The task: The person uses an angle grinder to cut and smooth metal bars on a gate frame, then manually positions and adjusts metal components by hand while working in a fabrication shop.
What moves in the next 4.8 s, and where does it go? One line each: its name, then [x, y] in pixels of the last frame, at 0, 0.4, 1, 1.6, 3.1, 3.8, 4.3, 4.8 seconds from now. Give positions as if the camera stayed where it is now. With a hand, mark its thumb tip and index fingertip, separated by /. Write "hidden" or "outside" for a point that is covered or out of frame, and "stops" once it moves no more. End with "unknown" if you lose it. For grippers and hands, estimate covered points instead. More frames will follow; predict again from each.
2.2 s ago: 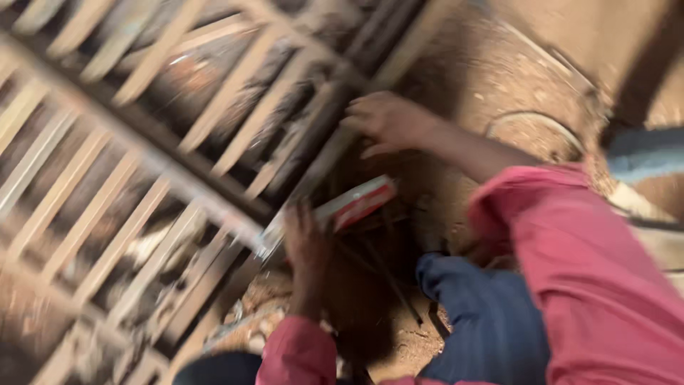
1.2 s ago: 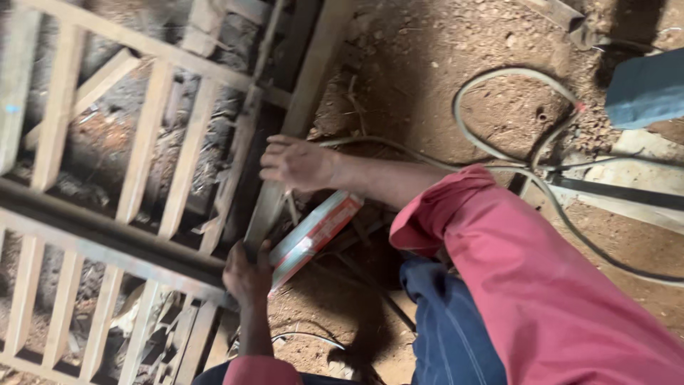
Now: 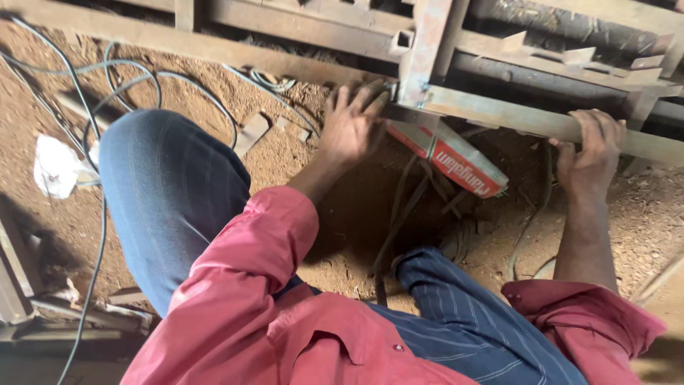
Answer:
left hand: [383, 121]/[382, 92] [385, 129]/[390, 94] [365, 110]/[374, 78] [368, 120]/[380, 88] [381, 94]/[386, 79] [381, 93]/[387, 75] [384, 95]/[389, 76] [381, 94]/[385, 71]

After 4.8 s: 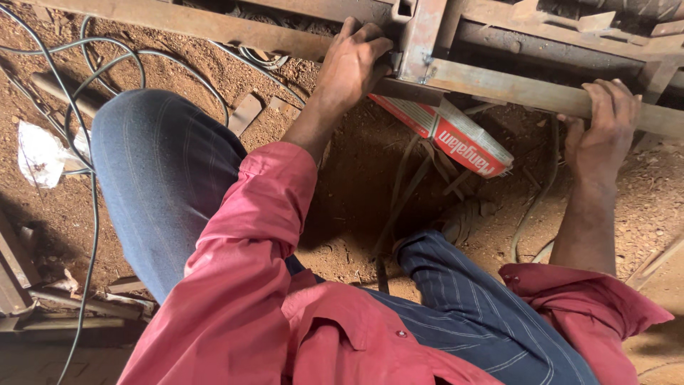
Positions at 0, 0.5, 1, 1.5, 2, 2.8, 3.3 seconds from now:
short angle iron piece: [382, 59] [383, 61] [384, 60] [383, 58] [361, 24] [385, 38] outside
left hand: [384, 68]/[388, 43] [385, 63]/[390, 53] [385, 66]/[390, 48] [382, 61]/[388, 41] [367, 15]/[357, 1] [413, 51]/[411, 27] outside
right hand: [570, 123]/[587, 99] [569, 119]/[588, 98] [575, 121]/[588, 99] [573, 120]/[588, 99] [537, 152]/[550, 144] [448, 195]/[473, 179] [459, 199]/[464, 190]

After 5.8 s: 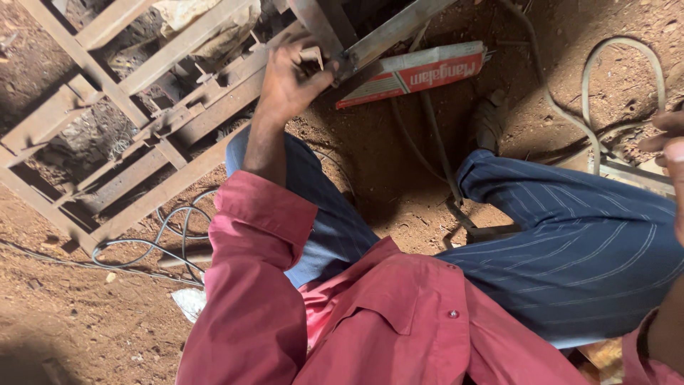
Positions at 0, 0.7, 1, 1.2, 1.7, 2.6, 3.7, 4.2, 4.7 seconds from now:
short angle iron piece: [311, 58] [321, 52] [320, 54] [317, 53] [311, 56] [226, 31] [225, 51] [388, 139] [306, 72]
left hand: [333, 69]/[320, 66] [339, 67]/[332, 68] [338, 67]/[330, 64] [336, 67]/[326, 65] [335, 69]/[326, 67] [226, 15]/[224, 28] [227, 25]/[218, 39] [402, 152]/[386, 131] [310, 77]/[300, 64]

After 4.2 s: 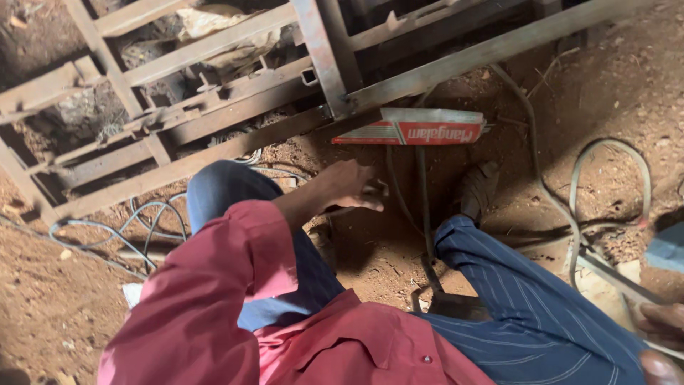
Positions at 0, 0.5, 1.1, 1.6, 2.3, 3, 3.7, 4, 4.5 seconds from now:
short angle iron piece: [374, 190] [311, 109] [307, 95] [289, 95] [325, 96] [318, 100] [331, 93] hidden hidden
left hand: [384, 207]/[375, 182] [314, 115]/[307, 101] [316, 113]/[305, 100] [295, 115]/[291, 115] [347, 110]/[324, 78] [337, 115]/[322, 81] [333, 107]/[317, 99] [393, 120]/[385, 75] [385, 100]/[379, 76]
right hand: [646, 346]/[660, 314] [678, 328]/[683, 296] outside outside outside outside outside [554, 284]/[581, 246] [540, 287]/[563, 243]

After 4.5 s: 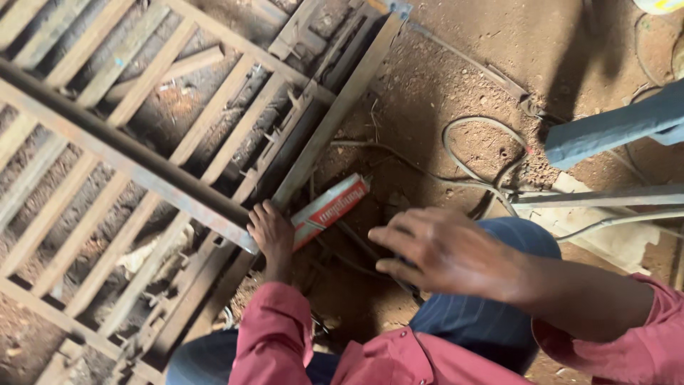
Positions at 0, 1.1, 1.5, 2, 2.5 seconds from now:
left hand: [284, 211]/[267, 202] outside unknown
right hand: [381, 269]/[375, 233] [464, 355]/[467, 337] outside outside [433, 64]/[450, 70]

